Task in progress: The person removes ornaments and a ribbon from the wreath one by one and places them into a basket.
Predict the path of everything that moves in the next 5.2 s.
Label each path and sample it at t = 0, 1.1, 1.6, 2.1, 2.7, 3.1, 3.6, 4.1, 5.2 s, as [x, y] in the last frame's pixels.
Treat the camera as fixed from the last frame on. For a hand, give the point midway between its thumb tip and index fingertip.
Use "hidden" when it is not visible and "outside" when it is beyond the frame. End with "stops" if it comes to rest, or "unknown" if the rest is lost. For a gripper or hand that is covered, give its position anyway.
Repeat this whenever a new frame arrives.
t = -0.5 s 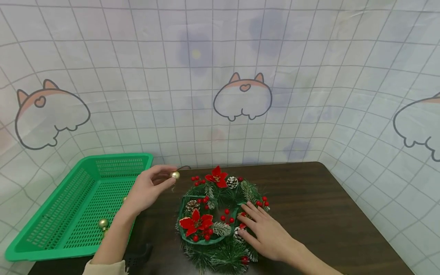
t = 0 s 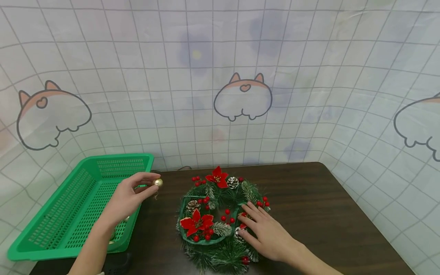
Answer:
small gold ball ornament: [159, 183] [124, 190] [121, 194] [125, 214] stops
left hand: [162, 180] [130, 185] [129, 188] [132, 187] [151, 189] [166, 195] [178, 206] [182, 222] [185, 226]

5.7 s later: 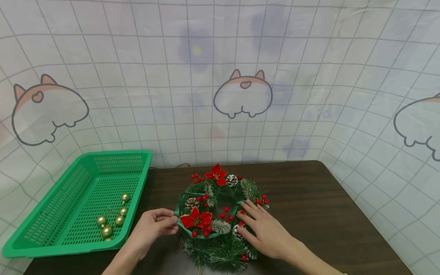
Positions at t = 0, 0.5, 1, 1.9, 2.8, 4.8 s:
green ribbon: [184, 229] [179, 215] [173, 208] [153, 199] [130, 189] hidden
left hand: [178, 213] [171, 200] [165, 193] [132, 180] [95, 157] unknown

